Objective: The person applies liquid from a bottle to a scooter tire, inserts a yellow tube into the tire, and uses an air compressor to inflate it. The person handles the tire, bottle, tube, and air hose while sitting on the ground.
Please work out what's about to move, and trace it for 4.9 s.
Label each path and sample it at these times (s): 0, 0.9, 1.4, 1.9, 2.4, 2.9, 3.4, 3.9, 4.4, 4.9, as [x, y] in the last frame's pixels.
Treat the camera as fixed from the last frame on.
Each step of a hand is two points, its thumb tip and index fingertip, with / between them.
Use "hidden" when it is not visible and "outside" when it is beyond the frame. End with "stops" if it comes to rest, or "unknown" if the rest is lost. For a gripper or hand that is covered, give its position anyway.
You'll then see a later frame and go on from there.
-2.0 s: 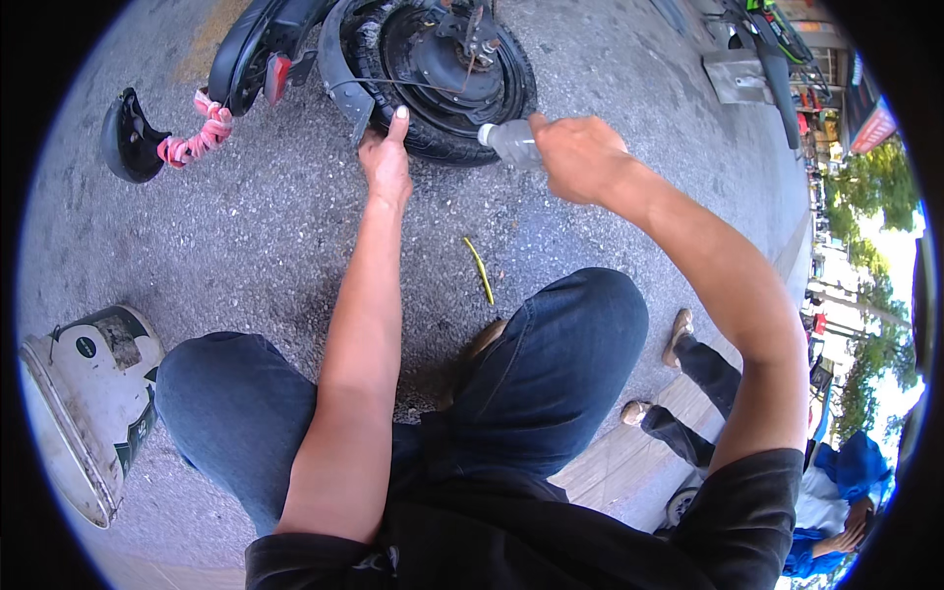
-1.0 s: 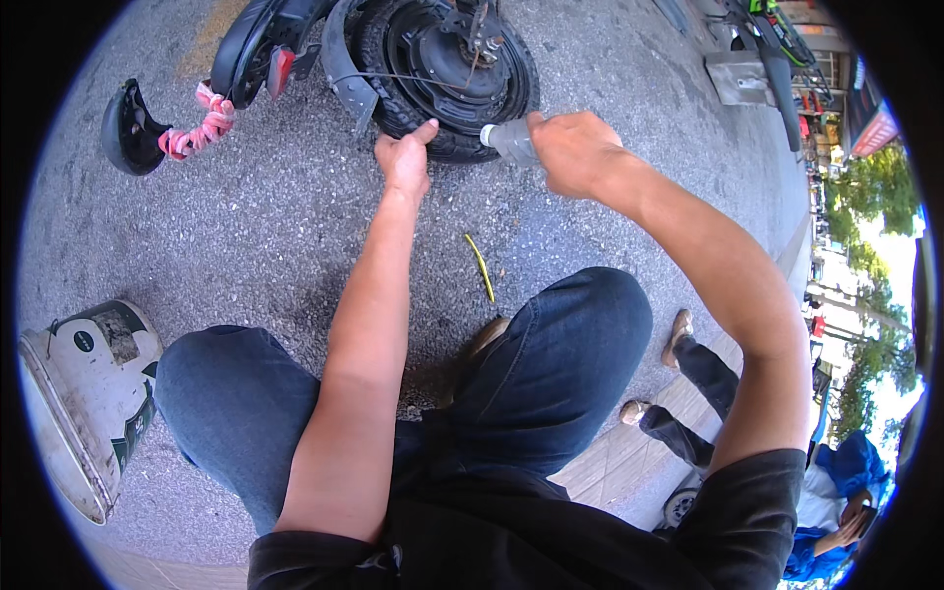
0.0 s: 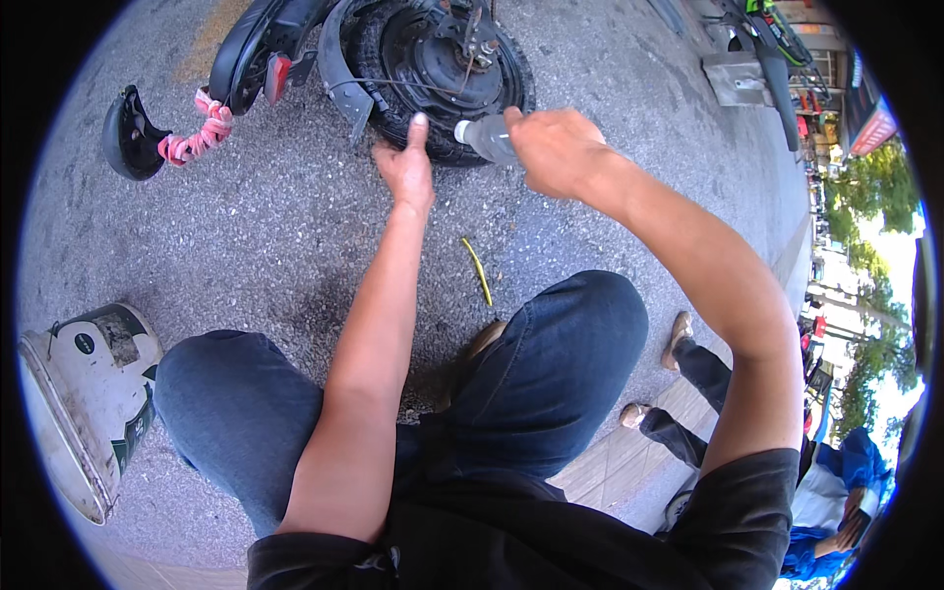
clear plastic bottle: [501, 139] [492, 135] [492, 136] [482, 125] [511, 137] [489, 128] [485, 131] [508, 138] [519, 144] [522, 148]
left hand: [421, 117]/[398, 117] [430, 125]/[413, 118] [433, 124]/[420, 123] [435, 128]/[419, 118] [404, 109]/[389, 106] [435, 129]/[418, 120] [422, 121]/[409, 115] [450, 132]/[424, 124] [420, 119]/[400, 117] [415, 108]/[390, 100]
right hand: [541, 158]/[530, 130] [534, 151]/[514, 113] [531, 150]/[520, 126] [527, 142]/[508, 108] [551, 149]/[530, 113] [531, 135]/[506, 100] [528, 140]/[508, 107] [550, 154]/[526, 115] [561, 161]/[538, 121] [562, 162]/[538, 123]

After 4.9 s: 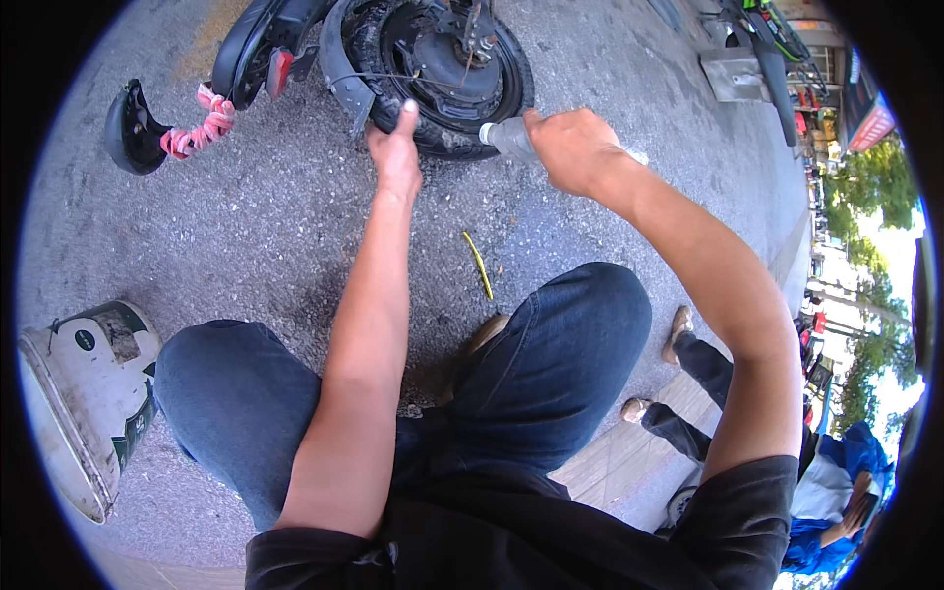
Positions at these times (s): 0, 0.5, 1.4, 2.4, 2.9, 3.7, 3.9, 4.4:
clear plastic bottle: [522, 140] [530, 146] [560, 172] [545, 227] stops
scooter wheel with hub motor and black tire: [443, 68] [443, 68] [449, 70] [454, 84] stops
left hand: [415, 103]/[390, 96] [411, 100]/[390, 92] [378, 124]/[393, 124] [385, 195]/[382, 205] [124, 411]/[122, 396] [141, 368]/[146, 383] [85, 368]/[89, 387] [155, 79]/[171, 102]
right hand: [561, 154]/[538, 116] [562, 159]/[545, 125] [569, 197]/[574, 152] [521, 270]/[537, 267] [516, 326]/[530, 308] [399, 488]/[416, 455] [293, 435]/[305, 421] [202, 151]/[156, 181]

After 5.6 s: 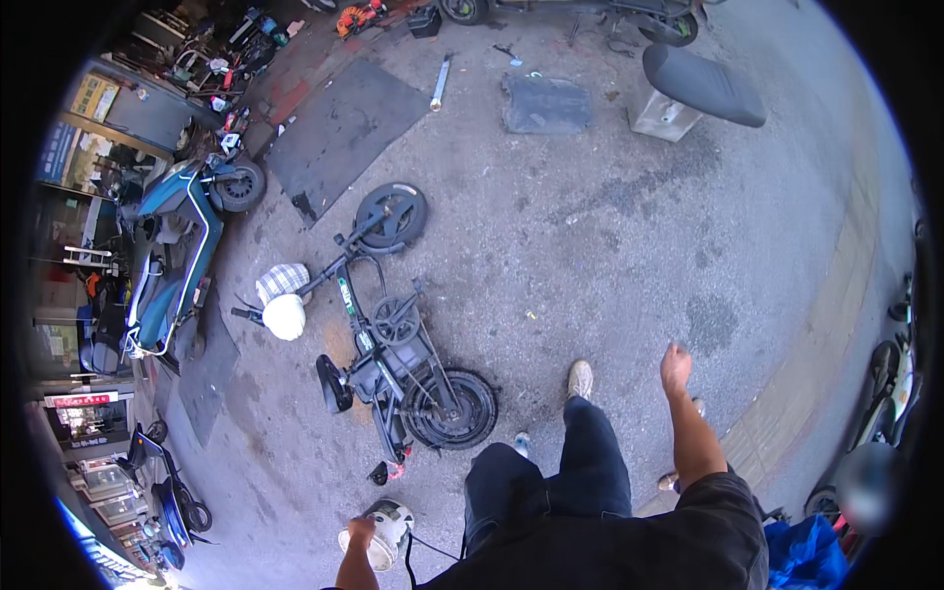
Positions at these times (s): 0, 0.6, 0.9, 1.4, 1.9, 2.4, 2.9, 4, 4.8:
red portable air compressor: [363, 16] [363, 16] [363, 16] [363, 16] [363, 16] [363, 16] [363, 16] [362, 13] outside
black battery box with handle: [423, 21] [423, 21] [423, 21] [423, 21] [423, 21] [423, 21] [423, 21] [423, 20] [344, 39]
orange coiled air hose with black end: [350, 19] [350, 19] [350, 19] [350, 19] [350, 19] [350, 19] [337, 28] [348, 19] [319, 24]
left hand: [373, 514]/[374, 523] [346, 365]/[346, 368] [295, 194]/[294, 201] [277, 155]/[273, 163] [293, 55]/[288, 62] [365, 9]/[360, 12] [390, 23]/[389, 23] [359, 14]/[356, 16] outside
right hand: [672, 341]/[669, 356] [658, 230]/[665, 242] [589, 161]/[601, 169] [489, 40]/[496, 41] [443, 22]/[447, 25] [414, 10]/[419, 15] [416, 18]/[424, 18] [419, 16]/[423, 24] [347, 37]/[341, 40]

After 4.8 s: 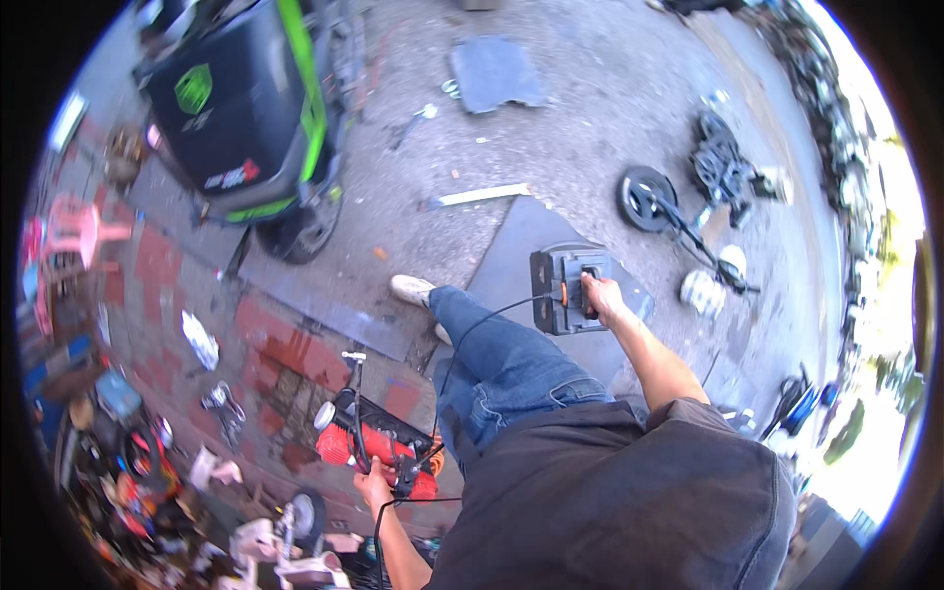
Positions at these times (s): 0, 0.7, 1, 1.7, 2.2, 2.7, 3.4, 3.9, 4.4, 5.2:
red portable air compressor: [378, 451] [463, 145] [557, 29] outside [726, 16] [728, 35] [696, 80] [682, 99] stops
black battery box with handle: [572, 289] [661, 259] [673, 214] [683, 115] [703, 79] [687, 52] [644, 69] [634, 68] stops
orange coiled air hose with black end: [434, 454] [525, 188] [560, 79] [691, 1] [726, 18] [749, 32] [716, 81] [697, 102] [719, 90] [729, 94]
left hand: [373, 454]/[378, 465] [461, 134]/[465, 139] [560, 17]/[560, 20] outside [728, 17]/[726, 14] [728, 34]/[728, 31] [696, 74]/[697, 75] [679, 98]/[681, 100] [704, 69]/[704, 74] [748, 101]/[748, 104]
right hand: [582, 273]/[585, 287] [672, 252]/[664, 260] [690, 208]/[679, 224] [692, 118]/[686, 116] [710, 82]/[707, 78] [690, 53]/[687, 48] [644, 65]/[643, 58] [638, 59]/[631, 56] [694, 63]/[690, 65] [727, 71]/[724, 74]

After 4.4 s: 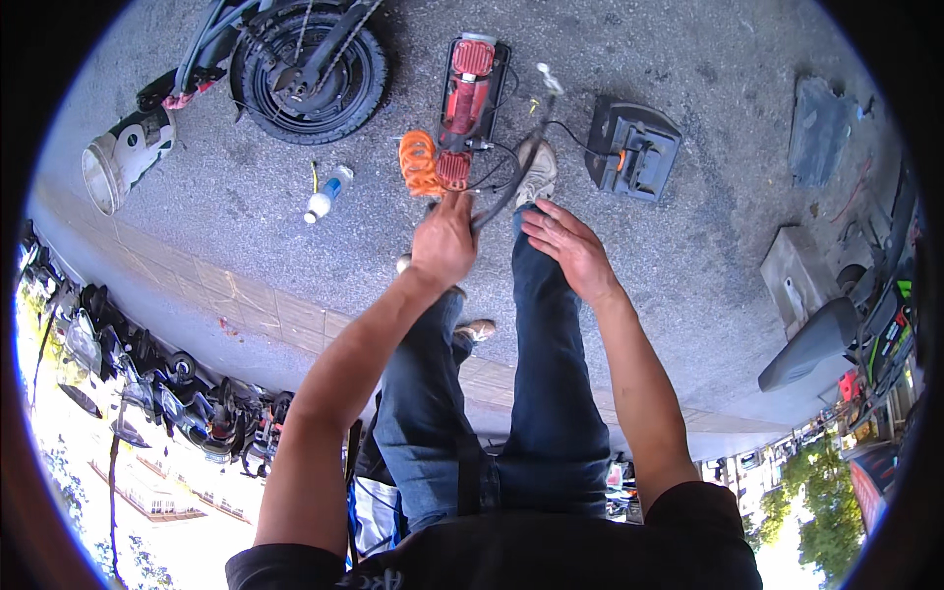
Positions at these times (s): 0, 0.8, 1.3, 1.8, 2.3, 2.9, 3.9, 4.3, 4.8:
clear plastic bottle: [327, 195] [327, 195] [327, 195] [279, 172] [237, 153] [219, 142] [227, 135] stops
scooter wheel with hub motor and black tire: [310, 71] [310, 71] [310, 71] [310, 71] [310, 71] [339, 48] [320, 75] stops
orange coiled air hose with black end: [420, 164] [341, 194] [366, 184] [362, 186] [368, 175] [393, 158] [364, 185] [374, 176] [364, 186]
left hand: [472, 221]/[466, 203] [244, 246]/[240, 236] [292, 225]/[296, 200] [316, 208]/[326, 204] [224, 174]/[220, 166] [202, 163]/[195, 154] [299, 131]/[310, 123] [277, 112]/[281, 100] [294, 128]/[290, 122]
right hand: [553, 219]/[538, 207] [395, 272]/[398, 253] [380, 193]/[386, 194] [372, 137]/[391, 136] [368, 105]/[370, 109] [405, 82]/[406, 88] [366, 137]/[365, 135] [372, 134]/[373, 132] [338, 117]/[353, 114]

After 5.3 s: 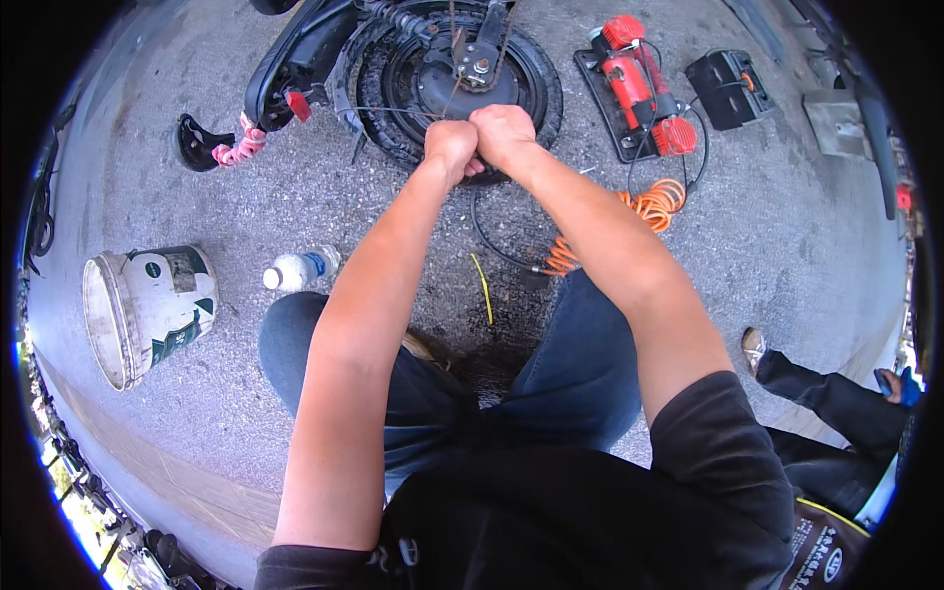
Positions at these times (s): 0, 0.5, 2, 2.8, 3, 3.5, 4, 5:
orange coiled air hose with black end: [566, 251] [566, 252] [569, 244] [569, 247] [568, 247] [568, 248] [567, 251] [602, 217]
left hand: [465, 133]/[477, 144] [461, 111]/[479, 138] [453, 99]/[490, 144] [453, 99]/[480, 138] [454, 99]/[476, 138] [454, 98]/[472, 137] [454, 102]/[474, 136] [495, 132]/[474, 152]
right hand: [477, 139]/[481, 138] [477, 135]/[480, 127] [487, 138]/[483, 126] [478, 131]/[479, 125] [480, 131]/[480, 126] [474, 130]/[478, 127] [474, 134]/[476, 131] [490, 200]/[509, 194]

